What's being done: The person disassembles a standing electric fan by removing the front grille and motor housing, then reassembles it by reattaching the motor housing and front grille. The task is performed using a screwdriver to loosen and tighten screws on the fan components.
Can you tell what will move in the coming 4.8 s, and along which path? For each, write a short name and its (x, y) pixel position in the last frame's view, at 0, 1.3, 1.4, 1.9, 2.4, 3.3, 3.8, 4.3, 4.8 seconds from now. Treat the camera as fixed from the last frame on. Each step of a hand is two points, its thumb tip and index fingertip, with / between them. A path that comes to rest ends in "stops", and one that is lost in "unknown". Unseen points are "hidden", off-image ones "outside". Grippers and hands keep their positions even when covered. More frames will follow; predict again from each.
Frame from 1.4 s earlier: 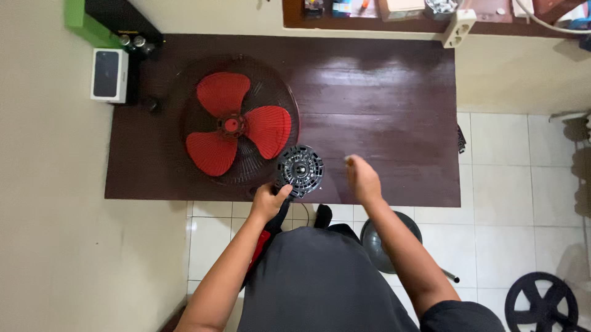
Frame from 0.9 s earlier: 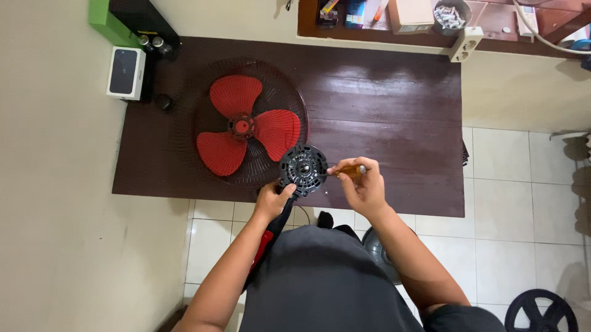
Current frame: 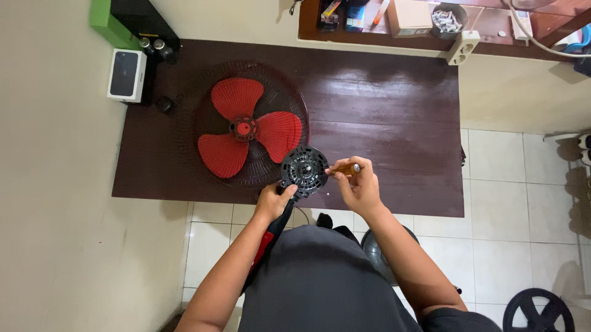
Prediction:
yellow-handled screwdriver: (343, 170) (344, 169) (344, 170) (333, 173) stops
right hand: (339, 173)/(347, 161) (340, 173)/(351, 159) (338, 173)/(351, 159) (338, 181)/(341, 170) (337, 185)/(334, 174) (332, 183)/(335, 174) (334, 181)/(338, 175) (329, 182)/(338, 177) (339, 182)/(342, 176)

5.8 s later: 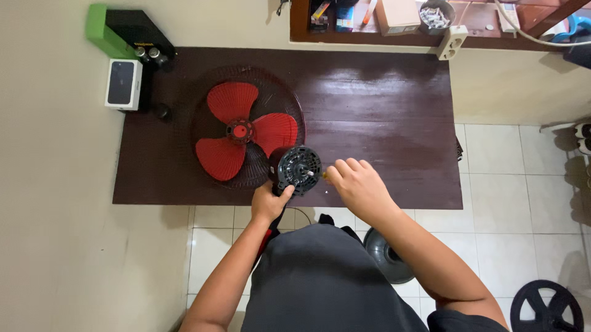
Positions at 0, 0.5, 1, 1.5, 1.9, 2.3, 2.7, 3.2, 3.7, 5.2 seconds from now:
black fan motor housing with neck: (295, 171) (294, 167) (282, 160) (290, 159) (290, 161) (295, 161) (286, 154) (280, 148) (291, 142) (296, 162)
yellow-handled screwdriver: (324, 174) (332, 176) (329, 172) (334, 175) (340, 179) (353, 150) (342, 156) (343, 160) (352, 171) (352, 171)
left hand: (293, 188)/(285, 185) (295, 185)/(282, 185) (291, 180)/(279, 175) (298, 186)/(285, 177) (298, 189)/(284, 184) (292, 183)/(285, 173) (280, 178)/(286, 172) (270, 167)/(292, 168) (286, 161)/(310, 159) (289, 189)/(298, 165)
right hand: (331, 183)/(333, 177) (340, 184)/(339, 177) (332, 176)/(341, 179) (348, 188)/(344, 174) (340, 183)/(347, 184) (361, 158)/(358, 156) (351, 162)/(348, 159) (346, 167)/(353, 151) (295, 202)/(305, 168) (314, 223)/(318, 200)

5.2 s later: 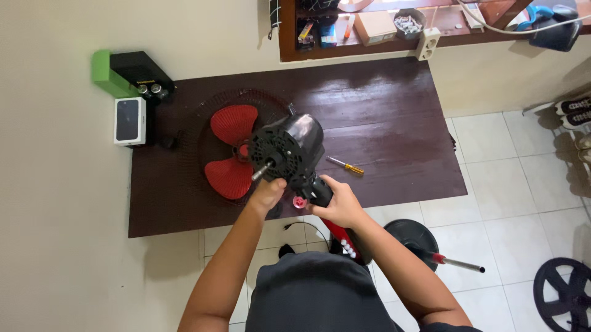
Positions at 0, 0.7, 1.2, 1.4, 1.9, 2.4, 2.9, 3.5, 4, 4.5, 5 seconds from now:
black fan motor housing with neck: (288, 155) (295, 154) (312, 149) (332, 150) (433, 194) (536, 245) (566, 273) (551, 282) (548, 283) (538, 285) (518, 279)
left hand: (284, 182)/(291, 160) (298, 181)/(300, 167) (299, 182)/(308, 173) (329, 220)/(332, 194) (392, 261)/(403, 230) (476, 296)/(496, 272) (518, 291)/(537, 277) (526, 289)/(538, 279) (524, 286)/(545, 280) (514, 281)/(544, 282) (497, 278)/(519, 277)
right hand: (310, 208)/(312, 187) (316, 210)/(315, 188) (322, 207)/(322, 186) (330, 209)/(331, 188) (393, 238)/(412, 219) (496, 284)/(512, 277) (530, 287)/(542, 284) (518, 285)/(525, 284) (517, 285)/(522, 284) (511, 288)/(517, 286) (496, 288)/(499, 288)

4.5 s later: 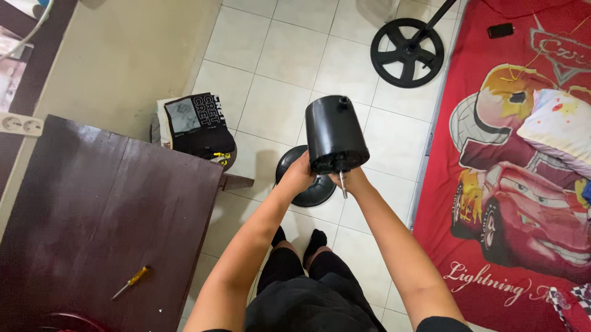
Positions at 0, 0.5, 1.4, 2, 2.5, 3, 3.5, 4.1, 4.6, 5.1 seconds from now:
black fan motor housing with neck: (336, 135) (330, 139) (331, 148) (346, 140) stops
yellow-handled screwdriver: (132, 282) (132, 282) (132, 282) (132, 282) (132, 282) (132, 282) (132, 282) (132, 282) (136, 293) (173, 298)
small silver screw: hidden hidden hidden hidden hidden (162, 331) (162, 320) outside outside (205, 312)
left hand: (317, 168)/(325, 147) (315, 172)/(320, 154) (327, 176)/(300, 140) (289, 208)/(265, 180) (197, 297)/(174, 288) outside outside outside outside/(138, 331) (157, 300)/(159, 293)
right hand: (326, 168)/(326, 161) (327, 171)/(327, 169) (351, 177)/(348, 134) (343, 197)/(341, 187) (203, 298)/(198, 297) (172, 322)/(168, 319) (166, 313)/(162, 311) (144, 322)/(148, 322) (155, 281)/(153, 276) (194, 296)/(191, 288)

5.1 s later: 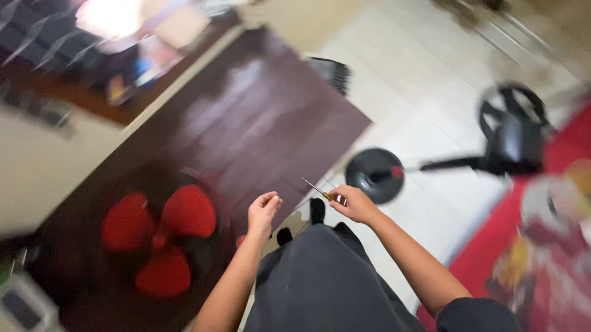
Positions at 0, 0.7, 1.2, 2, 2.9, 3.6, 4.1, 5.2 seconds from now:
black fan motor housing with neck: (510, 148) (510, 148) (510, 148) (529, 151) (542, 148) (543, 146) (541, 146) (527, 171)
yellow-handled screwdriver: (323, 194) (461, 281) (554, 268) (557, 197) (565, 195) (562, 189) (555, 185) (537, 205)
small silver screw: (325, 224) (431, 238) hidden hidden hidden hidden hidden hidden
left hand: (275, 198)/(276, 194) (424, 227)/(424, 227) (458, 199)/(456, 201) (525, 164)/(510, 164) (534, 154)/(514, 156) (531, 149)/(510, 152) (524, 147)/(507, 151) (477, 165)/(480, 163)
right hand: (331, 204)/(328, 197) (450, 294)/(452, 284) (531, 262)/(538, 262) (533, 193)/(531, 190) (544, 187)/(543, 182) (543, 180)/(540, 175) (539, 177)/(536, 173) (509, 203)/(510, 203)

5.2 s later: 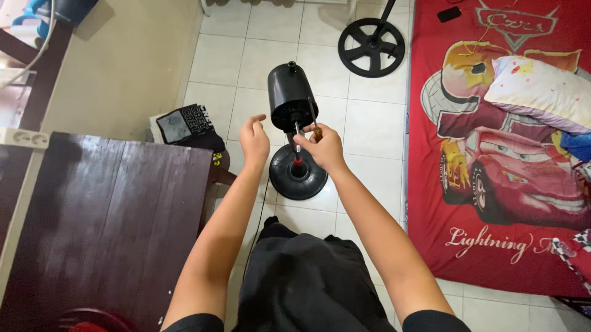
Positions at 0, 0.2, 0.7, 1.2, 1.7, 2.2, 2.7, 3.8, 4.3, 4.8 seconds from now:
yellow-handled screwdriver: (315, 124) (312, 128) (298, 182) (305, 182) (303, 176) (296, 163) (293, 159) (291, 153) (289, 154) (284, 147)
small silver screw: hidden hidden (281, 158) (286, 160) (289, 156) (290, 140) (290, 136) (288, 133) hidden hidden
left hand: (257, 120)/(264, 114) (260, 140)/(257, 131) (273, 158)/(277, 154) (280, 159)/(285, 156) (285, 152)/(287, 153) (285, 140)/(289, 141) (286, 135)/(290, 139) (281, 134)/(286, 137) (268, 111)/(263, 109) (273, 101)/(262, 99)
right hand: (297, 138)/(305, 134) (298, 144)/(307, 139) (303, 193)/(299, 180) (309, 192)/(304, 180) (305, 185)/(303, 172) (295, 172)/(296, 159) (291, 166)/(294, 155) (288, 161)/(294, 155) (286, 162)/(295, 158) (284, 158)/(290, 151)

